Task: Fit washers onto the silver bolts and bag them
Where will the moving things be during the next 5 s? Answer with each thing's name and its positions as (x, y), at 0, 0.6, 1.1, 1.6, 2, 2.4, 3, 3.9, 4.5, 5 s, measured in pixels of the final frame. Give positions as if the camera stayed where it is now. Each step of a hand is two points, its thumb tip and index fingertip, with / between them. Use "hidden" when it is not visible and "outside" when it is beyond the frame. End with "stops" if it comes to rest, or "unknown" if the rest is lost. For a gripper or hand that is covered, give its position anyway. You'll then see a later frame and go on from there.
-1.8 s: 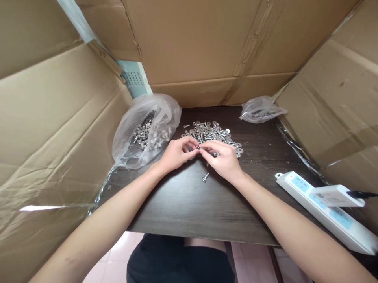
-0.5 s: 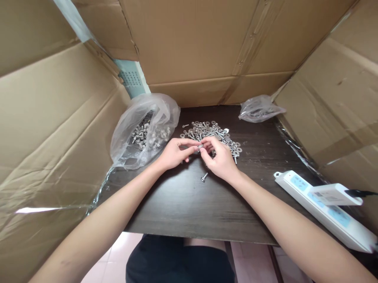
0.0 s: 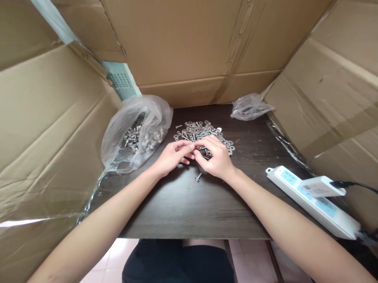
flat silver washer: hidden (225, 141) (210, 139) (196, 145) (195, 146) (192, 150) (193, 151) (194, 150) stops
left hand: (199, 146)/(197, 147) (194, 152)/(190, 150) (194, 155)/(192, 153) (192, 154)/(191, 152) (191, 154)/(191, 151) (188, 155)/(191, 152) (191, 153)/(192, 153) (189, 147)/(189, 147) (192, 153)/(193, 153) (195, 155)/(196, 151)
right hand: (196, 149)/(193, 150) (228, 141)/(224, 141) (211, 140)/(208, 138) (198, 147)/(194, 146) (199, 147)/(193, 148) (195, 150)/(191, 152) (195, 151)/(193, 150) (190, 155)/(201, 162) (193, 150)/(199, 155) (198, 147)/(199, 154)

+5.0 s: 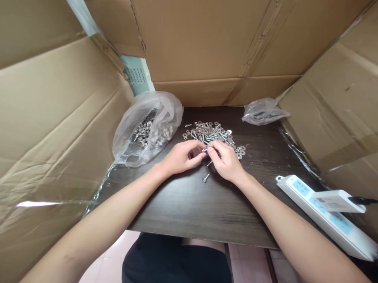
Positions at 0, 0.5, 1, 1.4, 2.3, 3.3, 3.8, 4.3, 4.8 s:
right hand: (209, 147)/(209, 154) (204, 153)/(217, 165) (206, 152)/(215, 162) (207, 150)/(208, 153) (212, 147)/(211, 152) (207, 148)/(207, 155) (207, 150)/(205, 149) (206, 148)/(210, 157) (208, 147)/(212, 159)

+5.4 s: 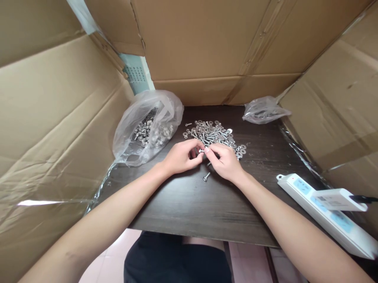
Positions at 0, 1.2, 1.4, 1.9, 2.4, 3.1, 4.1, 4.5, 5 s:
right hand: (205, 149)/(211, 160) (205, 151)/(209, 158) (206, 149)/(208, 151) (204, 151)/(209, 158) (204, 150)/(207, 156) stops

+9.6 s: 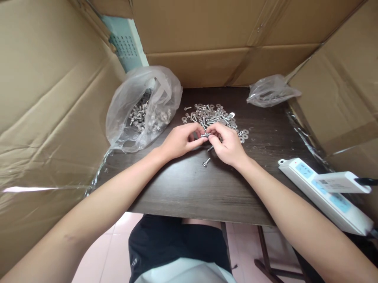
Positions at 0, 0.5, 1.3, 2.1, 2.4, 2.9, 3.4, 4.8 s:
left hand: (207, 140)/(203, 137) (206, 140)/(202, 136) (201, 139)/(202, 136) (204, 140)/(207, 131) (203, 138)/(206, 130) (204, 138)/(202, 135) (204, 137)/(201, 137) (204, 136)/(201, 138)
right hand: (210, 136)/(207, 136) (208, 134)/(207, 136) (208, 137)/(208, 138) (208, 130)/(214, 141) (210, 130)/(211, 138) (209, 131)/(210, 138) (208, 135)/(206, 135) (207, 134)/(208, 139)

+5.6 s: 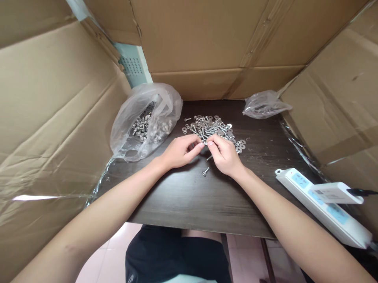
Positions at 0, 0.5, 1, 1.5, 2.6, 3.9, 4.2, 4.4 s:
right hand: (209, 141)/(209, 149) (208, 142)/(208, 149) (208, 142)/(207, 149) (208, 142)/(207, 149) (202, 148)/(204, 151) (205, 145)/(207, 149) stops

